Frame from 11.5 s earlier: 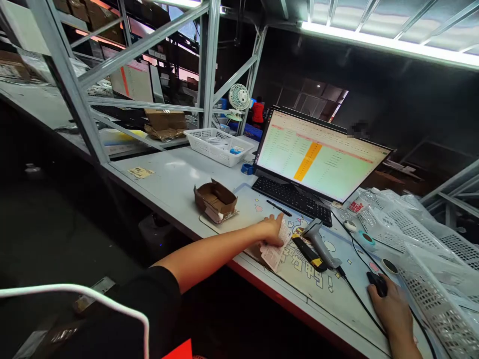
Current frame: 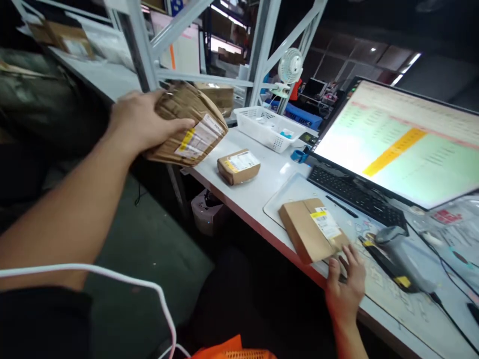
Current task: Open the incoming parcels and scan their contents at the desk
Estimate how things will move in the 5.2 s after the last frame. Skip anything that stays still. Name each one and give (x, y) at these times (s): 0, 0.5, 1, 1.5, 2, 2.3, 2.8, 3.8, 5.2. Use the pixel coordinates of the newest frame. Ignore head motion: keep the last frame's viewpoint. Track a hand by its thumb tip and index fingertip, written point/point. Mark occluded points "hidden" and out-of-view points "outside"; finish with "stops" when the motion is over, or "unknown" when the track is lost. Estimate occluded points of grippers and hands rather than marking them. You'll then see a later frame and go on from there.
flat cardboard box with label: (313, 229) (313, 229) (313, 229) (309, 223) (306, 224) (310, 223) (326, 227) (331, 215) (302, 193)
large crumpled cardboard parcel: (186, 125) (199, 131) (212, 137) stops
grey barcode scanner: (400, 254) (400, 254) (400, 254) (400, 254) (400, 254) (400, 254) (400, 254) (423, 291) hidden
black computer mouse: (474, 312) (474, 312) (476, 312) (476, 312) (475, 311) (471, 309) (476, 297) outside outside
right hand: (332, 259)/(342, 245) outside outside (472, 306)/outside (474, 307)/(475, 304) (473, 306)/(478, 301) (468, 287)/(468, 277) (436, 321)/(426, 311) (383, 216)/(380, 212)

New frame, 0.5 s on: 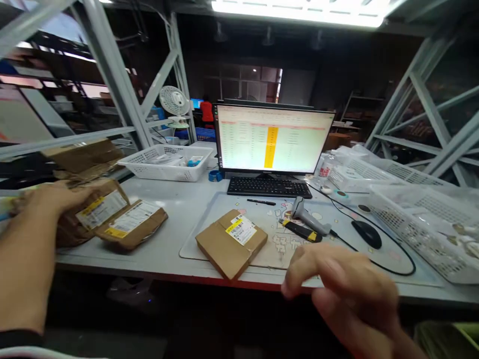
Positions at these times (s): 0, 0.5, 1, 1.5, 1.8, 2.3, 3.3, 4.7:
flat cardboard box with label: (231, 242) (231, 242) (235, 241) (234, 242) (234, 240) (238, 242) (239, 228) (211, 219)
large crumpled cardboard parcel: (56, 212) (82, 210) stops
grey barcode scanner: (308, 216) (308, 216) (308, 216) (308, 216) (308, 216) (308, 216) (301, 253) hidden
black computer mouse: (367, 233) (364, 231) (361, 229) (361, 229) (359, 228) (352, 222) (367, 235) (367, 235)
right hand: (315, 289)/(294, 272) (338, 227)/(327, 203) (356, 227)/(359, 219) (357, 228)/(359, 224) (356, 227)/(359, 221) (344, 219)/(344, 212) (310, 274)/(310, 267) (292, 196)/(292, 193)

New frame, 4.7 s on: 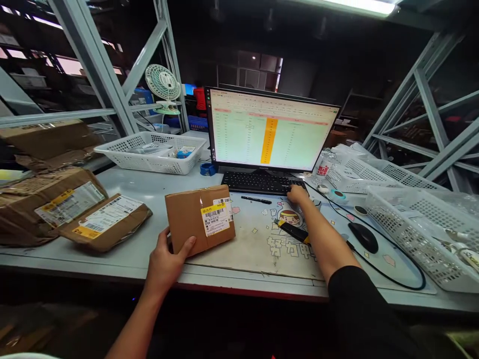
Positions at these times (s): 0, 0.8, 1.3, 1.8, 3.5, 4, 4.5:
flat cardboard box with label: (200, 219) (203, 220) (220, 240) (223, 239) (215, 253) stops
black and yellow utility knife: (293, 231) (293, 231) (289, 227) (271, 238) hidden (170, 293) outside
grey woven sack with yellow tape: (45, 329) (45, 329) (45, 329) (45, 329) hidden hidden outside
left hand: (192, 236)/(175, 227) (192, 235)/(177, 226) (199, 268)/(211, 249) (212, 223)/(208, 210) outside unknown
right hand: (290, 194)/(289, 191) (282, 198)/(285, 189) (291, 233)/(287, 225) (262, 225)/(254, 219) unknown

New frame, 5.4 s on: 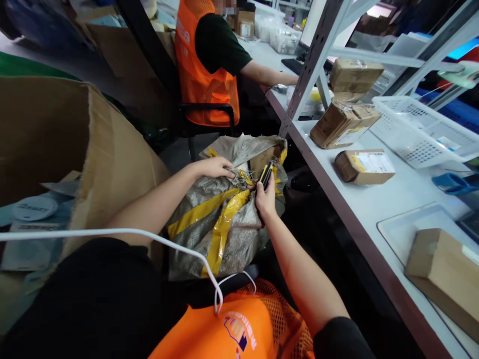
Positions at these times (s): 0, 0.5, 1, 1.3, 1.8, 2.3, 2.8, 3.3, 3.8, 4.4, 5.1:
black and yellow utility knife: (264, 178) (260, 202) (276, 224) (280, 220) (298, 203) (297, 209) (286, 201) (253, 185) (231, 194) (236, 185) (234, 190)
grey woven sack with yellow tape: (223, 209) (227, 208) (239, 212) (245, 216) (233, 216) (226, 211) (225, 212) (220, 213) stops
left hand: (234, 177)/(230, 178) (242, 175)/(242, 162) (243, 225)/(223, 232) (250, 261)/(228, 271) (250, 190)/(252, 177) (224, 184)/(227, 182) (222, 179)/(223, 179) (212, 175)/(218, 171) (214, 172)/(219, 173) stops
right hand: (259, 181)/(270, 170) (255, 211)/(264, 192) (273, 238)/(280, 213) (273, 234)/(284, 211) (295, 212)/(302, 193) (298, 211)/(296, 205) (285, 209)/(285, 194) (253, 189)/(253, 192) (231, 204)/(232, 185) (236, 194)/(235, 179) (235, 199)/(232, 186)

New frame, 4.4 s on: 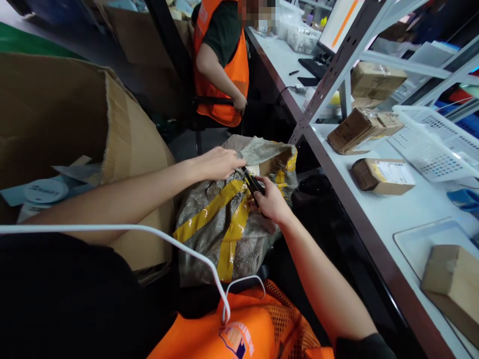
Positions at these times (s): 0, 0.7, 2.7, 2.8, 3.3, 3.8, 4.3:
black and yellow utility knife: (253, 183) (251, 189) (246, 189) (257, 191) (281, 196) (304, 190) (361, 246)
grey woven sack with yellow tape: (231, 211) (232, 209) (227, 209) (227, 210) (226, 214) (242, 219) (254, 215)
left hand: (231, 167)/(236, 169) (231, 168)/(236, 169) (224, 151)/(225, 145) (216, 148)/(216, 140) (237, 192)/(243, 171) (252, 293)/(225, 281) (290, 215)/(278, 207)
right hand: (252, 193)/(251, 178) (253, 198)/(249, 184) (246, 200)/(248, 182) (257, 203)/(258, 187) (276, 203)/(282, 189) (301, 203)/(303, 200) (364, 245)/(354, 262)

